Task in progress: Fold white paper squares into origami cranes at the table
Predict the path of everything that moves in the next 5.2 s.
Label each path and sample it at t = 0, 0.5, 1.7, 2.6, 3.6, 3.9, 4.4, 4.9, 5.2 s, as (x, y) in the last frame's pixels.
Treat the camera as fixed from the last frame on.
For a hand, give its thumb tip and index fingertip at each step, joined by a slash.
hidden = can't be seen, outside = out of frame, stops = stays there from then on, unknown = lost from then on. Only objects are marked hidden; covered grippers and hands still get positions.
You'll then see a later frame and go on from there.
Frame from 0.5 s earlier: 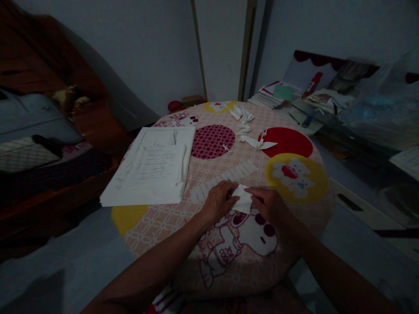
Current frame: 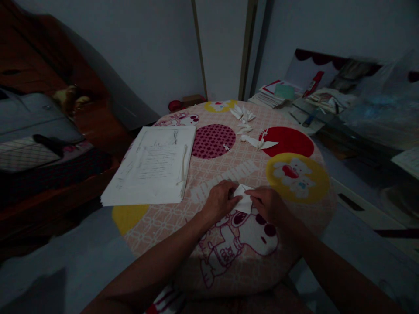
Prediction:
left hand: (240, 197)/(238, 189) (230, 190)/(236, 181) (235, 199)/(244, 197) (241, 199)/(238, 202) stops
right hand: (251, 198)/(243, 198) (248, 201)/(243, 196) (255, 204)/(246, 200) (249, 199)/(252, 205) (249, 200)/(252, 208) (249, 200)/(252, 208) (249, 199)/(251, 205) stops

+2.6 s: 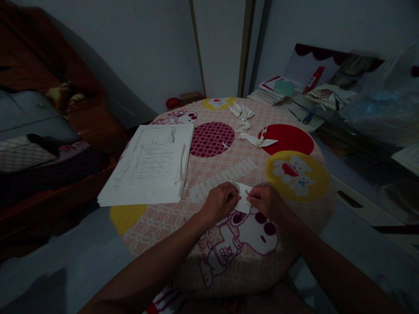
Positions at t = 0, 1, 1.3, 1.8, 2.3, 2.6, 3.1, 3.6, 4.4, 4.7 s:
left hand: (240, 198)/(237, 201) (239, 197)/(237, 199) (238, 195)/(236, 199) (239, 196)/(237, 199) (238, 196)/(236, 199) (238, 196)/(237, 198) (239, 196)/(238, 199) (239, 196)/(237, 199) (226, 204)/(225, 203) (223, 202)/(224, 204)
right hand: (248, 198)/(251, 204) (248, 199)/(251, 207) (248, 199)/(252, 207) (248, 198)/(250, 204) (248, 197)/(250, 203) (247, 200)/(250, 202) (254, 203)/(257, 204) (241, 196)/(240, 194) stops

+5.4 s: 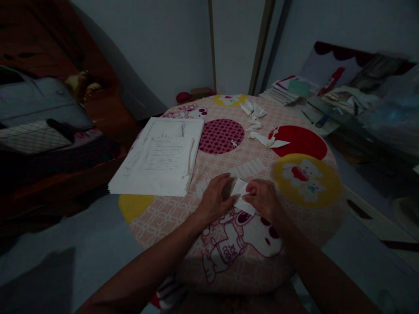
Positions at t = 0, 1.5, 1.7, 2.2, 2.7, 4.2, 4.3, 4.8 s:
folded white paper square: (242, 196) (241, 176) (241, 167) (243, 168) (244, 170) (235, 175) stops
left hand: (235, 196)/(234, 180) (239, 181)/(236, 179) (239, 171)/(237, 168) (235, 173)/(230, 184) (239, 181)/(230, 186) (237, 175)/(236, 176) (235, 174)/(234, 174) (234, 174)/(232, 176)
right hand: (245, 197)/(246, 193) (269, 167)/(267, 174) (248, 163)/(246, 165) (245, 162)/(243, 163) (245, 163)/(244, 164) (240, 167)/(236, 171) (244, 163)/(239, 166) (237, 173)/(240, 168)

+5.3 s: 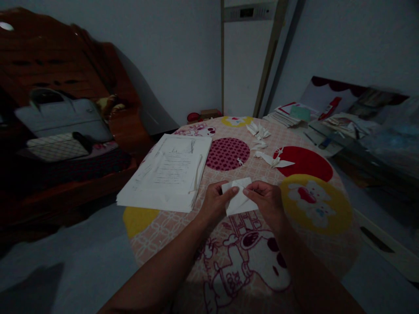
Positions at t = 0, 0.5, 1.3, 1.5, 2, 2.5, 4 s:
folded white paper square: (239, 195) (238, 195) (241, 205) (243, 208) stops
left hand: (240, 189)/(237, 193) (239, 188)/(234, 194) (242, 197)/(243, 195) (240, 203)/(247, 188) (238, 210)/(241, 204) (239, 212)/(243, 200) (242, 210)/(242, 201)
right hand: (244, 191)/(245, 194) (244, 193)/(246, 189) (247, 204)/(243, 188) (249, 211)/(246, 203) (248, 213)/(247, 215) (248, 214)/(247, 212) (247, 215)/(243, 208)

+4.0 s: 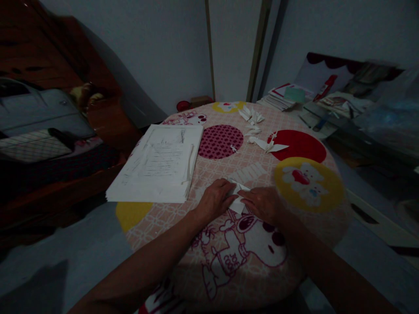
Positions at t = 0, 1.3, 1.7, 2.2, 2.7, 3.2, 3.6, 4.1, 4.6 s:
left hand: (237, 197)/(237, 187) (235, 198)/(238, 196) (235, 198)/(237, 197) (229, 203)/(234, 201) (218, 204)/(221, 203) (230, 193)/(229, 172) (220, 196)/(228, 176) (219, 193)/(225, 177) (218, 196)/(227, 175)

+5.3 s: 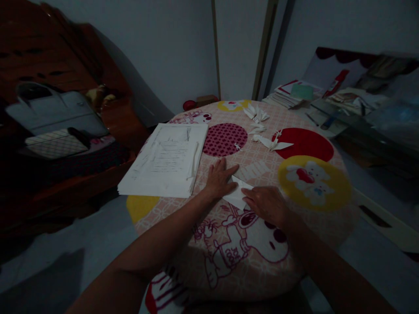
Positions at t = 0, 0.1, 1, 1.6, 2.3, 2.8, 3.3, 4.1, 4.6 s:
folded white paper square: (238, 193) (238, 193) (237, 193) (239, 193) (242, 180) (245, 191) (243, 192) (245, 192) (247, 190)
left hand: (235, 185)/(237, 166) (236, 184)/(237, 165) (230, 190)/(235, 169) (236, 186)/(240, 168) (237, 180)/(238, 162) (243, 200)/(248, 197) (237, 216)/(242, 202) (238, 207)/(245, 202) (242, 196)/(241, 198)
right hand: (245, 199)/(243, 193) (245, 199)/(243, 193) (245, 199)/(244, 196) (246, 198)/(243, 192) (251, 186)/(253, 171) (260, 193)/(253, 195) (256, 206)/(247, 206) (261, 209)/(249, 209) (261, 209)/(249, 208)

